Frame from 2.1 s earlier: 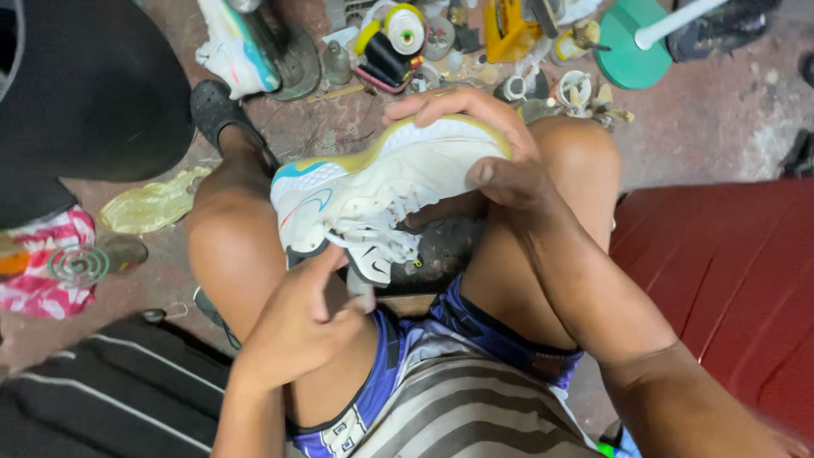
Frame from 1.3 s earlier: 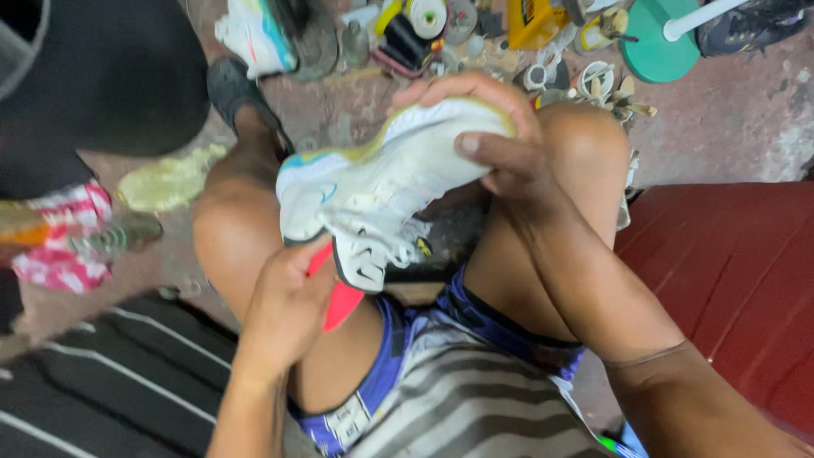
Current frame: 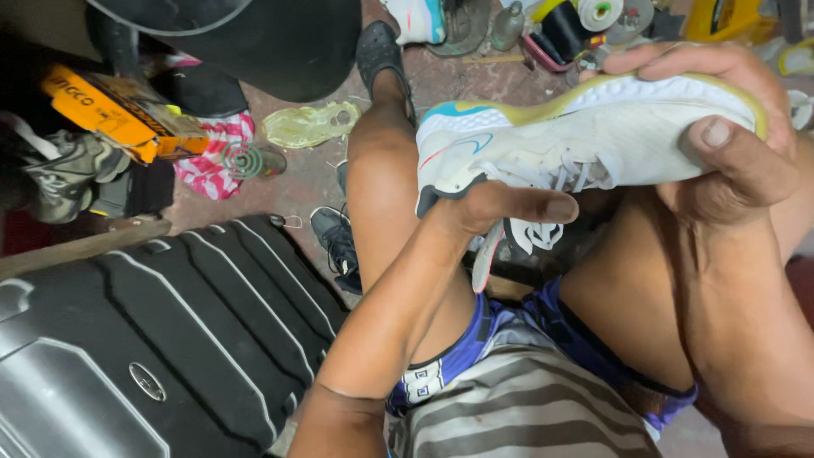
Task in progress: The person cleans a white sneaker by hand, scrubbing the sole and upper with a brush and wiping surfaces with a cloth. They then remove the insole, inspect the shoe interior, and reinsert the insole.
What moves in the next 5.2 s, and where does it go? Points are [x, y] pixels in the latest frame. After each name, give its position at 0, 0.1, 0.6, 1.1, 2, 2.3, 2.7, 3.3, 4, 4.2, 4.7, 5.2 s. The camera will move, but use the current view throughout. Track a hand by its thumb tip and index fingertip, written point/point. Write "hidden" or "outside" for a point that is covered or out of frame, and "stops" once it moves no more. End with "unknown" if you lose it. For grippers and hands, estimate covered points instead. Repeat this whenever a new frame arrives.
white sneaker with yellow and teal sole: [585, 146] [588, 141] [587, 145] [585, 144] [564, 121] [599, 109] [659, 82] [568, 113] [516, 117] [494, 130] [484, 151] [504, 179]
red and grey insole: [487, 254] [484, 250] [484, 244] [482, 241] [480, 202] [453, 221] [462, 221] hidden hidden hidden hidden hidden
left hand: [567, 213]/[593, 139] [582, 220]/[602, 148] [580, 221]/[601, 147] [592, 197]/[606, 132] [488, 185]/[484, 180] [386, 248]/[385, 254] [448, 300]/[413, 219] [521, 179]/[533, 126] [513, 190]/[504, 152] [518, 198]/[502, 160] [505, 220]/[488, 177] [517, 258]/[504, 204]
right hand: [714, 134]/[653, 83] [733, 142]/[659, 94] [751, 151]/[667, 111] [730, 135]/[661, 101] [722, 30]/[689, 28] [748, 13]/[723, 21] outside [611, 139]/[680, 53] [669, 163]/[627, 82] [618, 156]/[612, 84] [601, 180]/[627, 107] [638, 265]/[689, 126]

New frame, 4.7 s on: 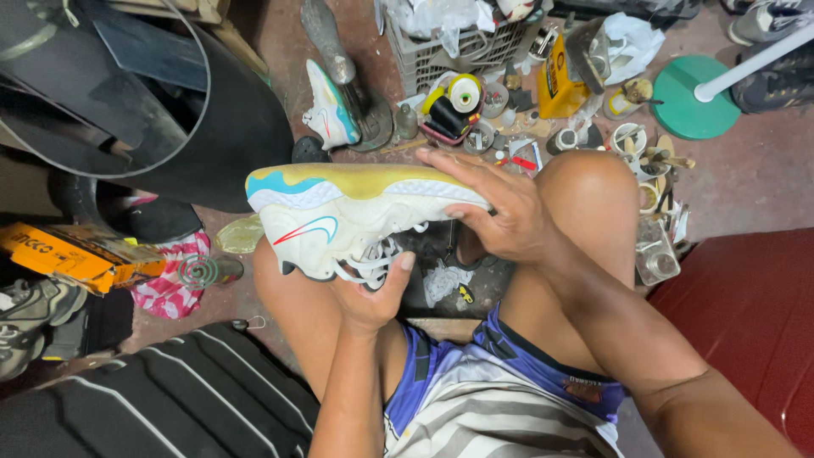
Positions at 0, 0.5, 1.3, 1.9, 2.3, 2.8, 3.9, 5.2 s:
white sneaker with yellow and teal sole: [362, 210] [367, 225] [428, 273] [450, 270] [454, 281] [442, 207] [417, 161] [406, 192]
left hand: [406, 257]/[381, 228] [412, 282]/[385, 244] [483, 356]/[467, 316] [480, 333]/[460, 302] [461, 357]/[445, 303] [396, 259]/[408, 222] [432, 216]/[432, 209] [440, 265]/[418, 223]
right hand: [444, 206]/[436, 154] [470, 255]/[465, 156] [480, 281]/[438, 235] [518, 260]/[453, 248] [528, 272]/[459, 245] [590, 268]/[575, 244] [453, 266]/[441, 263] [535, 164]/[495, 132]

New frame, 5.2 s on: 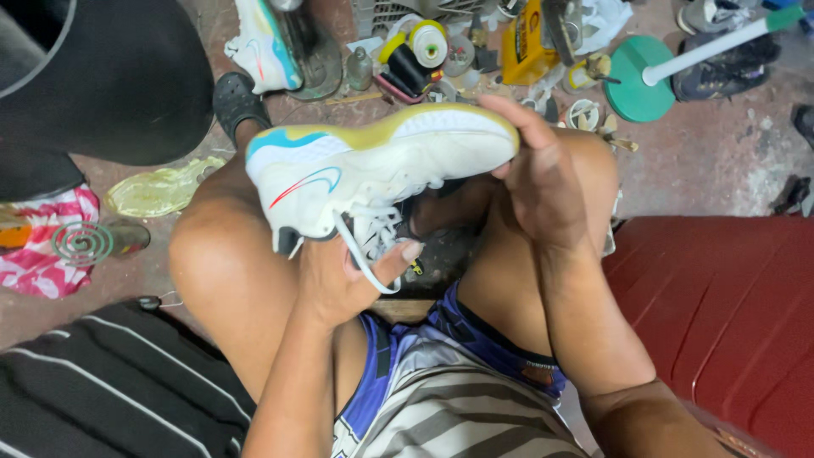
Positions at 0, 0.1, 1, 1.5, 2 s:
white sneaker with yellow and teal sole: [375, 165] [369, 170] [369, 221] [363, 225] [424, 220]
left hand: [409, 255]/[386, 203] [408, 253]/[381, 200] [291, 367]/[301, 318] [473, 220]/[479, 143] [428, 173]/[405, 111]
right hand: [535, 151]/[485, 103] [496, 169]/[485, 109] [471, 199]/[476, 157] [458, 210]/[471, 161] [661, 187]/[641, 147]

